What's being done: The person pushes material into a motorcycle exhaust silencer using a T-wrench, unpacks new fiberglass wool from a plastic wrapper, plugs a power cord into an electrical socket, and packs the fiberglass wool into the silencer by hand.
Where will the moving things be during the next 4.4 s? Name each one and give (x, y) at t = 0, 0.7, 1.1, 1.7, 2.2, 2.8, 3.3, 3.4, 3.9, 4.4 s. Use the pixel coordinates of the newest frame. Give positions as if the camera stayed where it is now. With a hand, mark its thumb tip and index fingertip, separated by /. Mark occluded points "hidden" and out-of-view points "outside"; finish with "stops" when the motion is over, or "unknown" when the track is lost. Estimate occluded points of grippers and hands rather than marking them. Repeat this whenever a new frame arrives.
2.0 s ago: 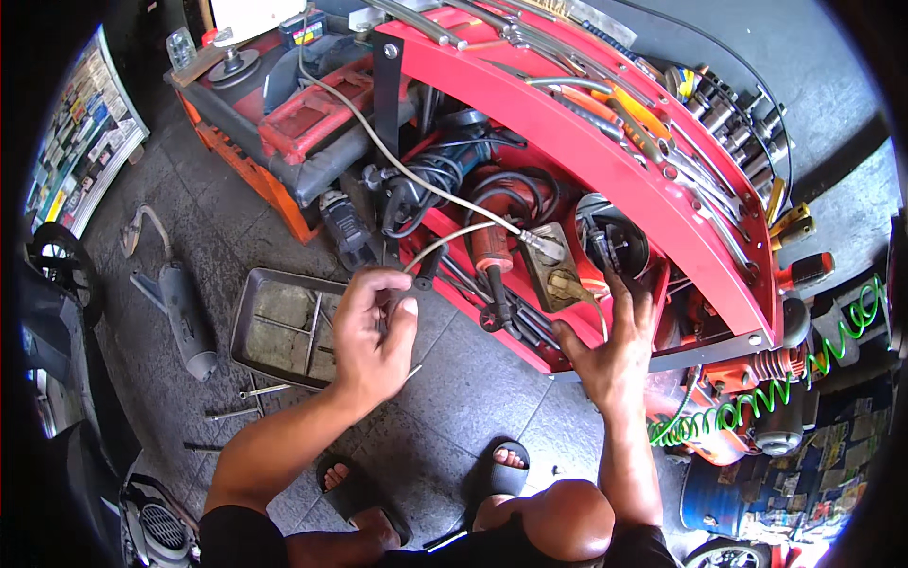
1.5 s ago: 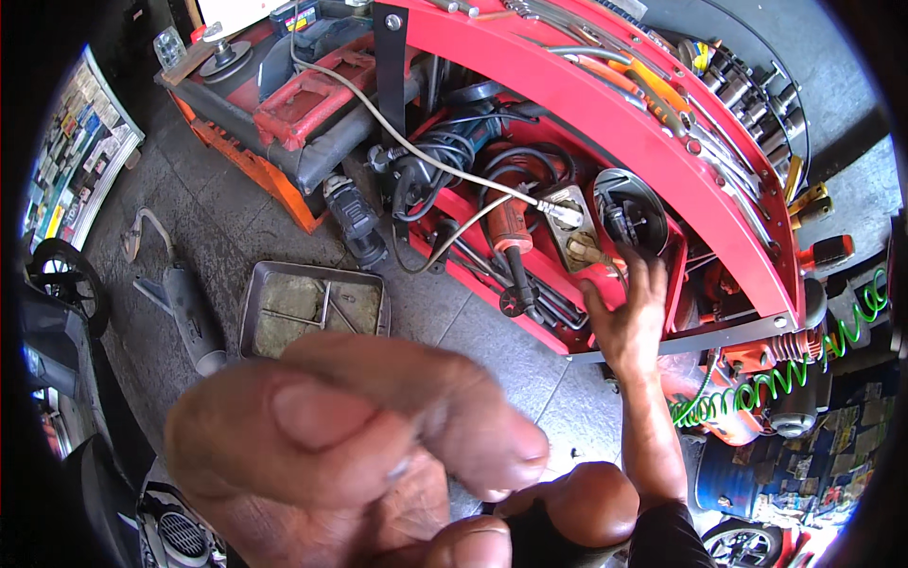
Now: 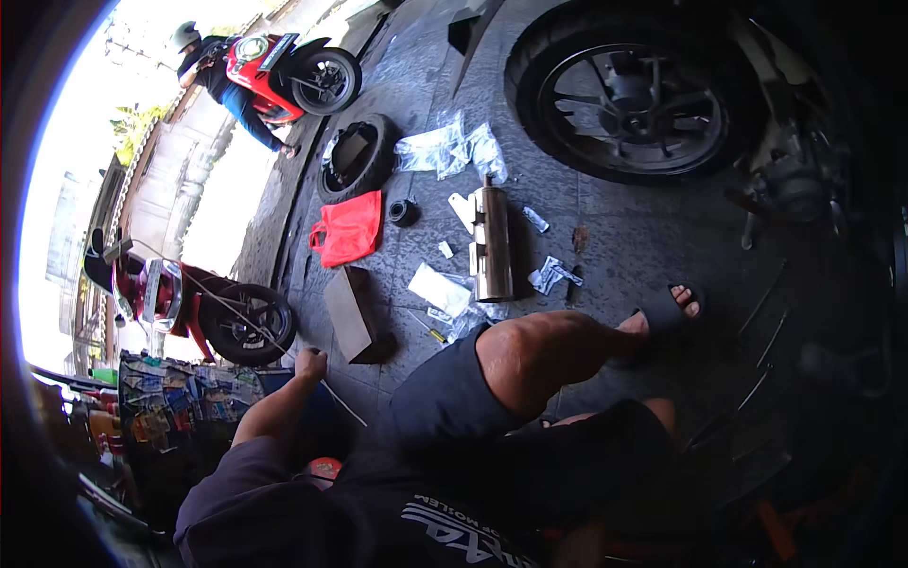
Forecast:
white fiberglass wool sheet: (440, 290) (440, 290) (440, 290) (455, 276) (439, 261) (455, 311) (450, 299) (447, 299) (450, 301) (459, 300)
clear plastic wrapper: (445, 295) (445, 295) (445, 295) (454, 276) (437, 264) (452, 316) (449, 309) (446, 309) (448, 308) (451, 291)
left hand: (329, 352)/(326, 353) (343, 227)/(340, 232) (413, 314)/(450, 296) (420, 275)/(461, 263) (417, 251)/(438, 265) (427, 309)/(464, 292) (430, 308)/(463, 295) (428, 310)/(462, 296) (426, 307)/(460, 291) (452, 252)/(451, 254)
right hand: (687, 436)/(684, 438) (719, 339)/(722, 345) (671, 393)/(684, 404) (462, 302)/(487, 306) (446, 286)/(450, 286) (466, 330)/(465, 329) (451, 317)/(455, 322) (447, 312)/(453, 322) (441, 315)/(451, 320) (451, 323)/(452, 327)

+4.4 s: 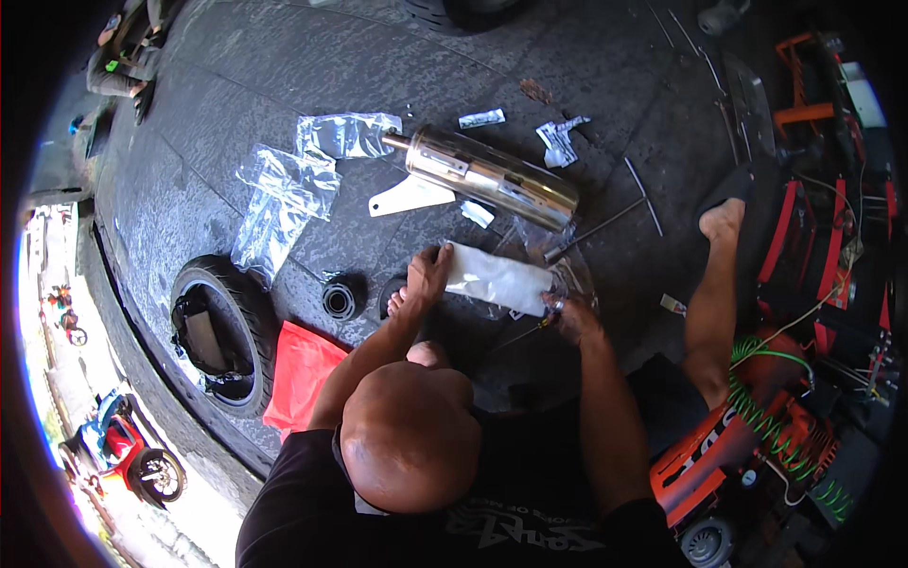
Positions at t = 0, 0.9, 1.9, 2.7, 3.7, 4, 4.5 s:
chrome exhaust silencer: (492, 177) (492, 177) (492, 177) (492, 177) (523, 193) (465, 146) (512, 160)
white fiberglass wool sheet: (497, 280) (510, 263) (520, 269) (520, 277) (531, 280) (534, 274) (544, 273)
clear plastic wrapper: (494, 278) (263, 208) stops
left hand: (450, 248)/(442, 256) (269, 255)/(247, 260) (531, 272)/(524, 263) (548, 253)/(527, 260) (505, 213)/(534, 175) (463, 192)/(454, 126) (505, 221)/(466, 168)
right hand: (543, 293)/(541, 296) (549, 286)/(550, 282) (543, 268)/(562, 255) (539, 270)/(548, 265) (552, 273)/(560, 277) (554, 265)/(571, 264) (545, 266)/(562, 262)

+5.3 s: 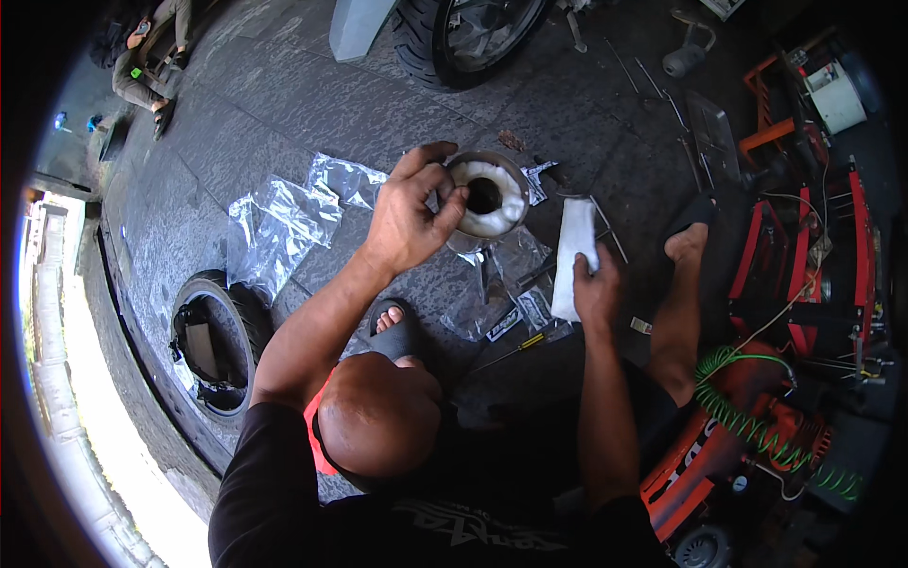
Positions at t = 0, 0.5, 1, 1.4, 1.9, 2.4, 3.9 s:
chrome exhaust silencer: (484, 206) (378, 199) (367, 223) (374, 225) (369, 231) stops
white fiberglass wool sheet: (575, 257) (536, 290) (534, 284) (530, 283) (536, 288) (515, 302) (489, 310)
left hand: (461, 192)/(450, 194) (293, 187)/(313, 191) (288, 238)/(307, 233) (295, 236)/(318, 242) (498, 284)/(486, 273) (455, 277)/(462, 273) (452, 273)/(452, 276)
right hand: (577, 256)/(585, 245) (503, 313)/(508, 305) (529, 296)/(538, 287) (565, 271)/(574, 265) (577, 292)/(585, 284) (583, 303)/(582, 296) (507, 323)/(525, 299)

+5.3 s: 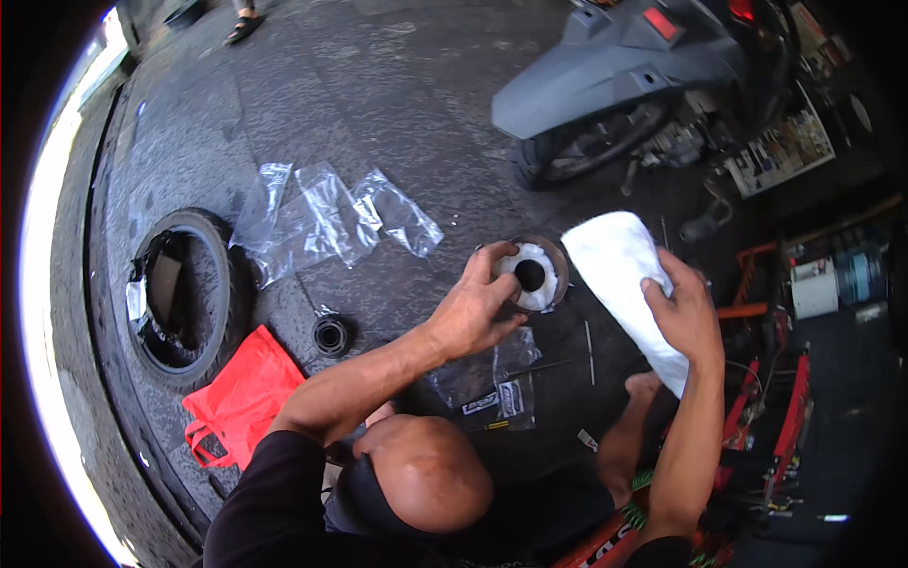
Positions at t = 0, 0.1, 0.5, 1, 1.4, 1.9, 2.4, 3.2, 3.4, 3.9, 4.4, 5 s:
chrome exhaust silencer: (528, 277) (543, 289) (543, 297) (533, 284) (528, 279) (525, 283) (524, 286) (500, 293) (495, 293) (489, 291) (506, 284) (498, 294)
white fiberglass wool sheet: (629, 284) (640, 286) (634, 292) (637, 259) (624, 255) (581, 261) (578, 295) (571, 301) (573, 298) (567, 291) (561, 277) (574, 293)
left hand: (518, 316)/(512, 292) (536, 325)/(538, 300) (538, 328)/(529, 296) (535, 317)/(515, 269) (530, 299)/(507, 202) (519, 246)/(527, 229) (514, 245)/(517, 227) (524, 252)/(523, 227) (512, 240)/(511, 221) (528, 262)/(528, 231) (513, 234)/(514, 220) (511, 246)/(506, 231)
right hand: (653, 281)/(660, 252) (668, 280)/(667, 248) (620, 271)/(607, 259) (555, 257)/(555, 237) (553, 240)/(547, 223) (557, 270)/(573, 244) (552, 259)/(571, 244) (546, 261)/(557, 241) (555, 270)/(567, 248) (546, 258)/(550, 244) (553, 261)/(568, 242) (554, 268)/(570, 250)

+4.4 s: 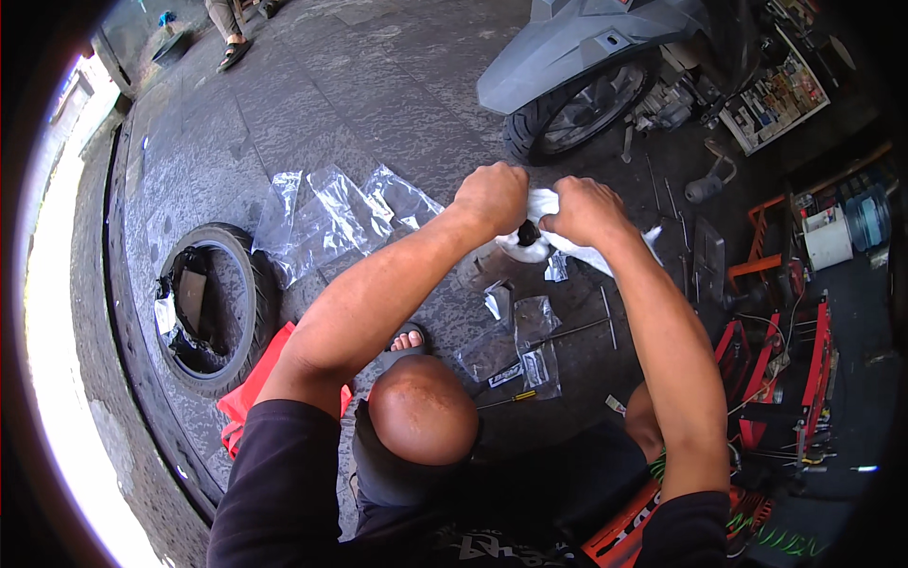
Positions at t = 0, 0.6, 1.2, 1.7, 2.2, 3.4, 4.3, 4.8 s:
chrome exhaust silencer: (511, 251) (503, 261) (493, 264) (500, 267) (484, 266) (521, 274) (476, 276) (500, 273)
white fiberglass wool sheet: (560, 237) (575, 252) (559, 241) (555, 248) (540, 255) (540, 251) (518, 244) (527, 245)
left hand: (510, 203)/(510, 191) (509, 214)/(503, 202) (516, 212)/(523, 199) (509, 215)/(513, 198) (510, 224)/(509, 211) (515, 230)/(508, 217) (487, 227)/(489, 212) (494, 236)/(496, 217)
right hand: (550, 223)/(562, 205) (554, 231)/(568, 213) (553, 249)/(568, 225) (550, 226)/(564, 208) (526, 233)/(539, 209) (556, 247)/(562, 248) (550, 242)/(543, 206) (543, 292)/(531, 276)

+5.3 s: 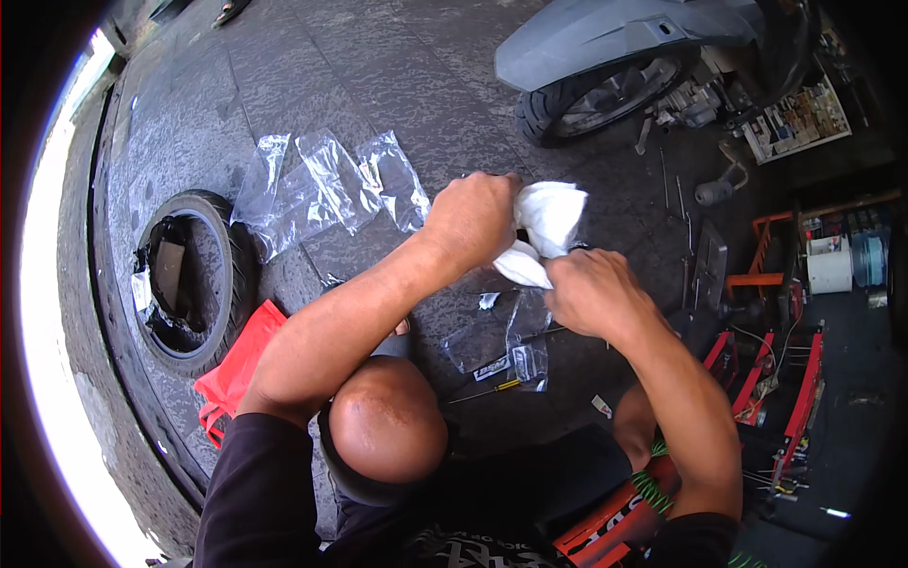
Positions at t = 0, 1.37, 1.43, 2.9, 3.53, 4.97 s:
chrome exhaust silencer: (511, 266) (515, 256) (510, 256) (509, 242) (509, 240) (482, 246)
white fiberglass wool sheet: (545, 230) (538, 220) (533, 222) (532, 202) (532, 203) (508, 201)
left hand: (503, 222)/(506, 197) (500, 218)/(504, 183) (497, 218)/(501, 185) (519, 269)/(493, 245) (514, 269)/(489, 247) (494, 201)/(479, 188)
right hand: (556, 291)/(558, 281) (523, 281)/(520, 264) (520, 285)/(515, 268) (525, 279)/(528, 249) (543, 264)/(555, 225) (526, 201)/(533, 191)

